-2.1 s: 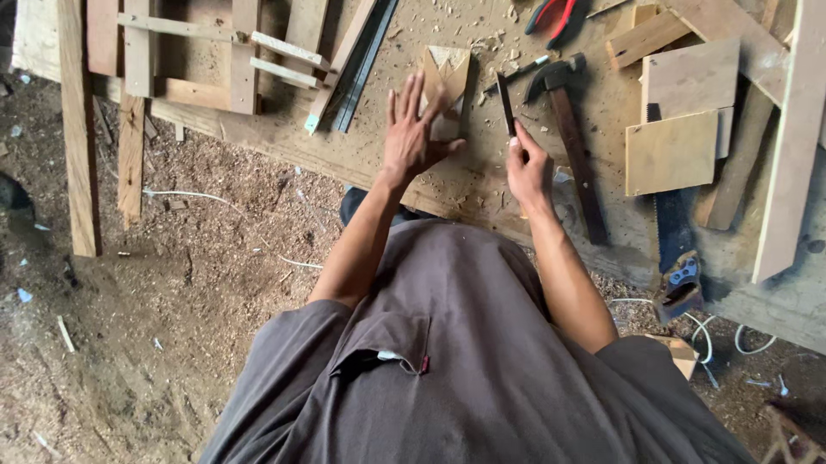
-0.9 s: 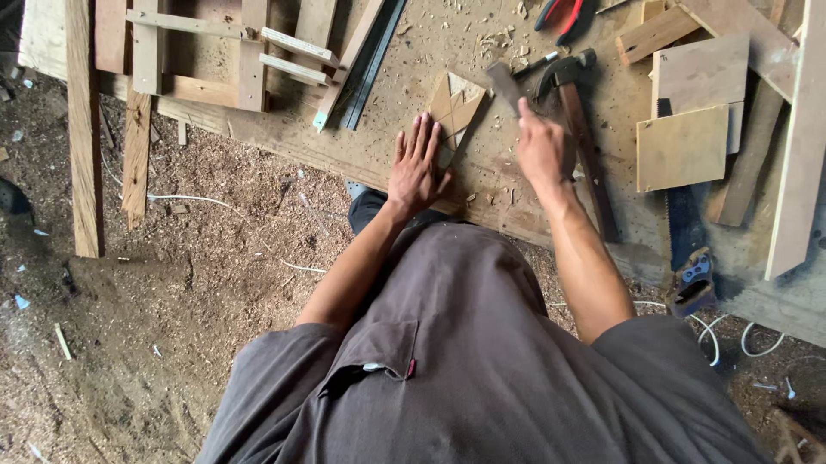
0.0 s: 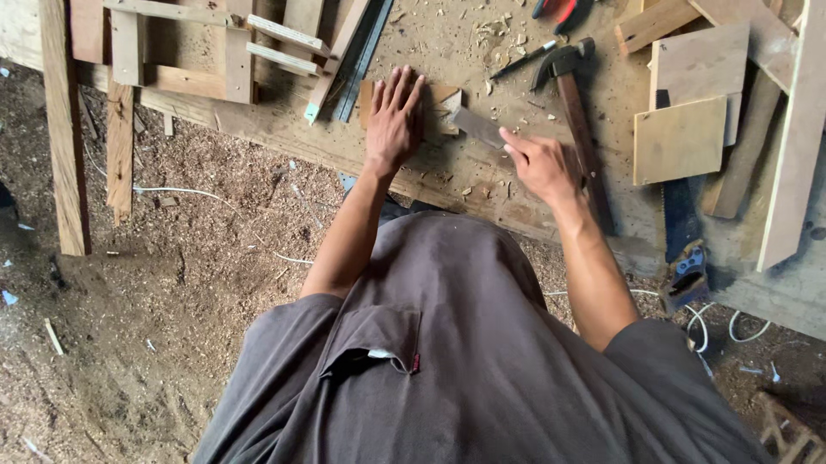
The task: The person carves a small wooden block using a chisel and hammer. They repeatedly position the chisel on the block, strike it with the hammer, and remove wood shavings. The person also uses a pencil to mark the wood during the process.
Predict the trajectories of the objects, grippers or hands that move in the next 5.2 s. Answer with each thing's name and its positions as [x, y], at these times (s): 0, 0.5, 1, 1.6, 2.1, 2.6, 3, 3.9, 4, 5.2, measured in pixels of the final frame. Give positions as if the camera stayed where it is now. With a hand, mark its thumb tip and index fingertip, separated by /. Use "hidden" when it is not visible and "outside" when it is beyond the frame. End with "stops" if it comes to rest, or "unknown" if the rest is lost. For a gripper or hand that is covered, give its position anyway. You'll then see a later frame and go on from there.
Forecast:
small carved wooden block: [416, 106] [416, 106] [417, 102] [422, 94] [424, 91] [421, 90] [424, 94] [424, 96] [428, 88] [416, 80]
wooden-handled chisel: [507, 146] [502, 172] [508, 130] [512, 105] [497, 121] [491, 136] [498, 131] [509, 145] [528, 139] [507, 93]
left hand: [419, 108]/[423, 74] [419, 112]/[428, 75] [418, 98]/[425, 63] [423, 91]/[429, 58] [422, 89]/[428, 57] [421, 90]/[426, 56] [420, 91]/[428, 56] [415, 89]/[433, 53] [420, 87]/[430, 53] [425, 89]/[399, 49]
right hand: [508, 149]/[502, 132] [518, 191]/[500, 132] [528, 157]/[513, 130] [504, 93]/[503, 90] [492, 118]/[494, 109] [495, 140]/[495, 129] [499, 133]/[498, 123] [513, 137]/[509, 129] [523, 134]/[518, 127] [521, 81]/[517, 85]

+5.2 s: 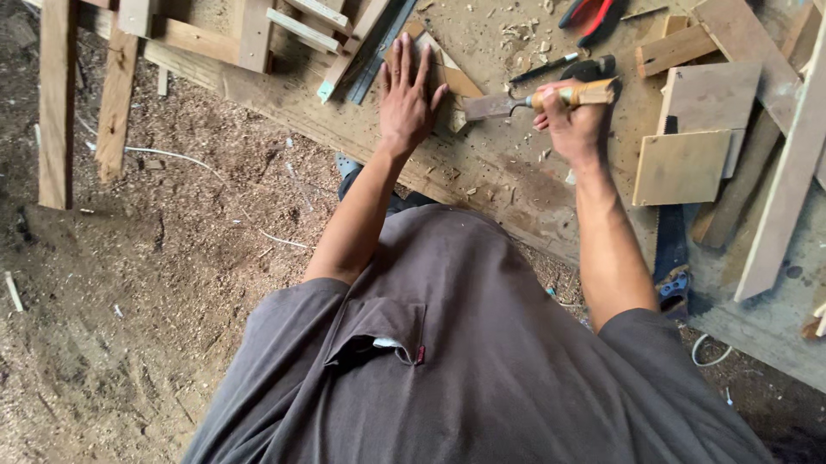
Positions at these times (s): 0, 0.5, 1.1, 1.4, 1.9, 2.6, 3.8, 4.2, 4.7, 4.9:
small carved wooden block: [438, 75] [437, 76] [439, 77] [437, 75] [441, 75] [461, 99] [483, 111] [432, 79] [477, 112] [466, 112]
wooden-handled chisel: [532, 101] [541, 84] [558, 94] [527, 93] [529, 92] [569, 107] [565, 138] [561, 142] [558, 139] [550, 132]
left hand: [446, 85]/[425, 41] [449, 86]/[427, 42] [448, 86]/[427, 42] [447, 85]/[427, 41] [449, 83]/[427, 42] [462, 134]/[431, 67] [483, 129]/[471, 73] [499, 117]/[484, 63] [476, 152]/[462, 84] [474, 156]/[447, 90]
right hand: [548, 90]/[542, 94] [555, 68]/[550, 75] [560, 76]/[559, 85] [542, 84]/[540, 86] [549, 83]/[545, 89] [589, 97]/[584, 97] [583, 155]/[572, 144] [576, 156]/[569, 144] [567, 149]/[543, 157] [519, 150]/[507, 164]

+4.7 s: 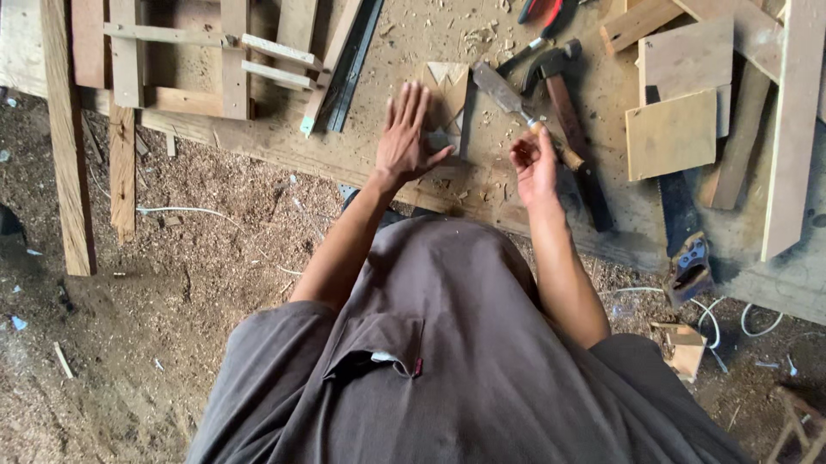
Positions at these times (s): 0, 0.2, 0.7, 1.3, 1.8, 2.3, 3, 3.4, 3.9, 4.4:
small carved wooden block: [445, 110] [435, 112] [438, 130] stops
left hand: [452, 148]/[427, 86] [452, 152]/[414, 95] [453, 165]/[417, 108] [452, 166]/[416, 108] [423, 189]/[416, 137] [421, 172]/[420, 145] [428, 150]/[420, 109] [436, 125]/[410, 70] [434, 128]/[414, 73] [442, 132]/[407, 80]
right hand: [544, 128]/[523, 141] [497, 138]/[488, 154] [428, 110]/[435, 69] [441, 133]/[445, 96] [462, 156]/[469, 150] [465, 149]/[465, 146] [450, 163]/[456, 128] [445, 168]/[452, 129] [443, 171]/[449, 130] [458, 146]/[467, 114]

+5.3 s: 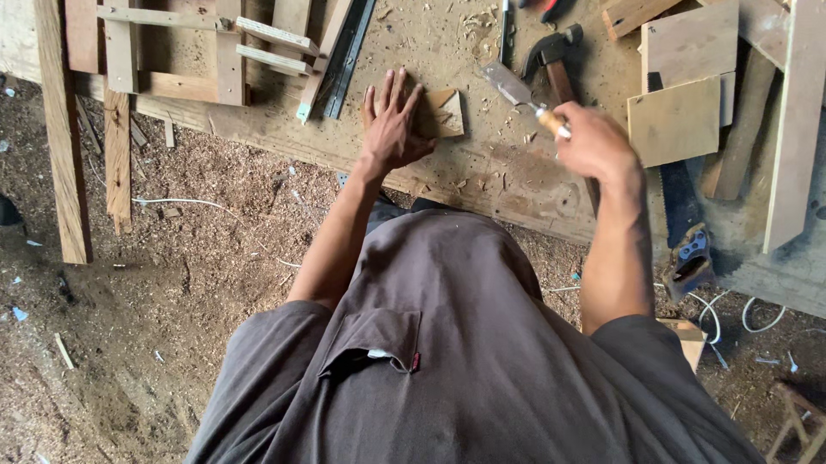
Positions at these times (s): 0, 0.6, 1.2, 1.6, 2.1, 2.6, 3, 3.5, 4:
wooden-handled chisel: [536, 110] [524, 66] [505, 57] [510, 58] [505, 58] [517, 43] [520, 44] [501, 47] [502, 41]
claw hammer: [565, 94] [565, 94] [565, 94] [565, 94] [565, 94] [565, 94] [560, 104] [579, 109] [674, 74]
left hand: [436, 150]/[421, 80] [444, 126]/[432, 83] [446, 122]/[432, 81] [447, 123]/[433, 82] [445, 109]/[441, 64] outside/[542, 9] [533, 19]/[518, 57] [542, 67]/[525, 63] [524, 57]/[506, 61]
right hand: [559, 138]/[558, 111] [561, 39]/[584, 19] [542, 29]/[562, 10] [548, 27]/[569, 8] [537, 26]/[556, 16] [521, 31]/[538, 16] [541, 68]/[557, 46] [554, 79]/[566, 64] [641, 41]/[651, 35]

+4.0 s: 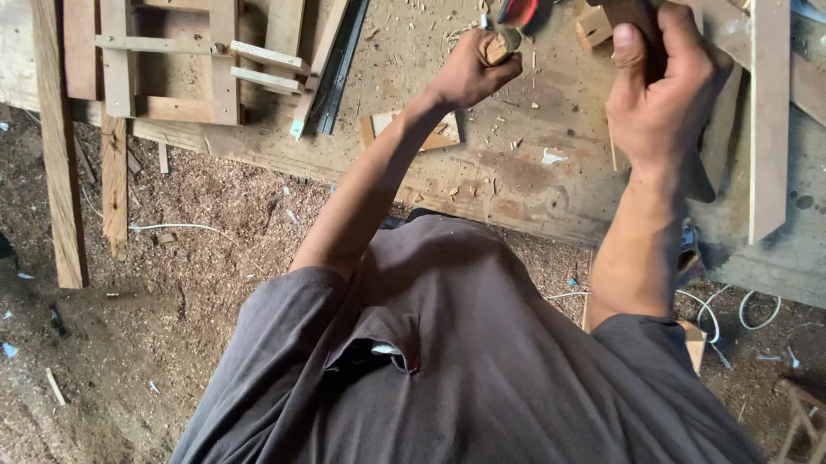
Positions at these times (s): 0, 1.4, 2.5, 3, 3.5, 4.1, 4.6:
small carved wooden block: [409, 131] [418, 123] [418, 123] [413, 116] stops
wooden-handled chisel: [494, 53] [516, 83] [515, 106] [505, 104] [498, 108] [455, 79] [476, 89]
claw hammer: [656, 71] [593, 68] [590, 88] [573, 87] [557, 95] [567, 90] [602, 106]
left hand: [516, 67]/[499, 71] [446, 127]/[451, 91] [438, 148]/[421, 99] [430, 142]/[426, 98] [473, 105]/[488, 75] [434, 65]/[464, 92] [455, 67]/[483, 89]
right hand: [622, 42]/[632, 37] [553, 67]/[560, 80] [550, 89]/[556, 98] [537, 88]/[544, 95] [521, 99]/[535, 102] [537, 94]/[544, 98] [557, 89]/[575, 86]

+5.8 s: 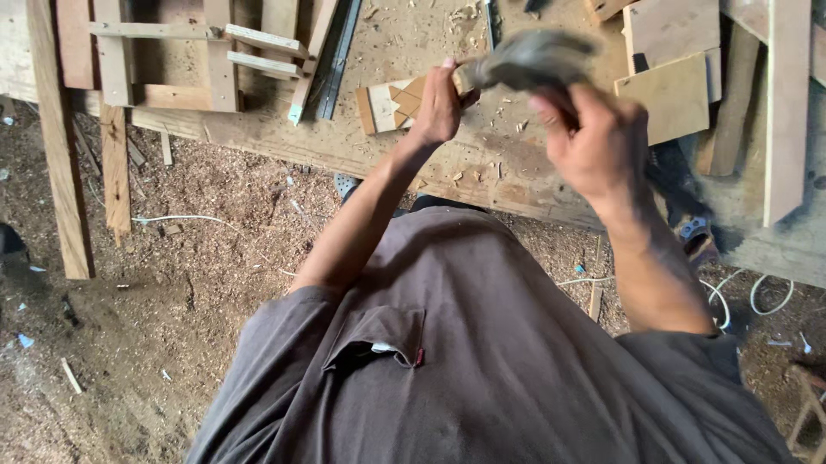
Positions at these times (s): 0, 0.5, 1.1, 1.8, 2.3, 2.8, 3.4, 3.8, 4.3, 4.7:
small carved wooden block: [403, 104] [403, 104] [403, 104] [410, 101] [424, 120] [427, 121] [427, 119] [427, 119] [429, 126] [429, 126]
wooden-handled chisel: [461, 81] [397, 103] [420, 98] [518, 128] [522, 116] [537, 83] [491, 69] [484, 70] [495, 36] [493, 47]
claw hammer: [589, 116] [559, 104] [566, 136] [548, 113] [548, 113] [548, 113] [548, 113] [548, 113] hidden hidden
left hand: [436, 59]/[466, 69] [377, 90]/[409, 98] [418, 75]/[430, 94] [424, 132]/[398, 69] [403, 116]/[386, 95] [444, 147]/[403, 96] [442, 141]/[405, 100] [427, 116]/[414, 89] [535, 26]/[527, 30] [540, 43]/[504, 46]
right hand: [539, 96]/[554, 86] [549, 92]/[557, 104] [537, 102]/[550, 104] [522, 118]/[505, 121] [538, 113]/[517, 97] [522, 76]/[529, 62] [484, 68]/[490, 65] [472, 72]/[482, 69] [481, 67]/[484, 45] [489, 75]/[487, 54]

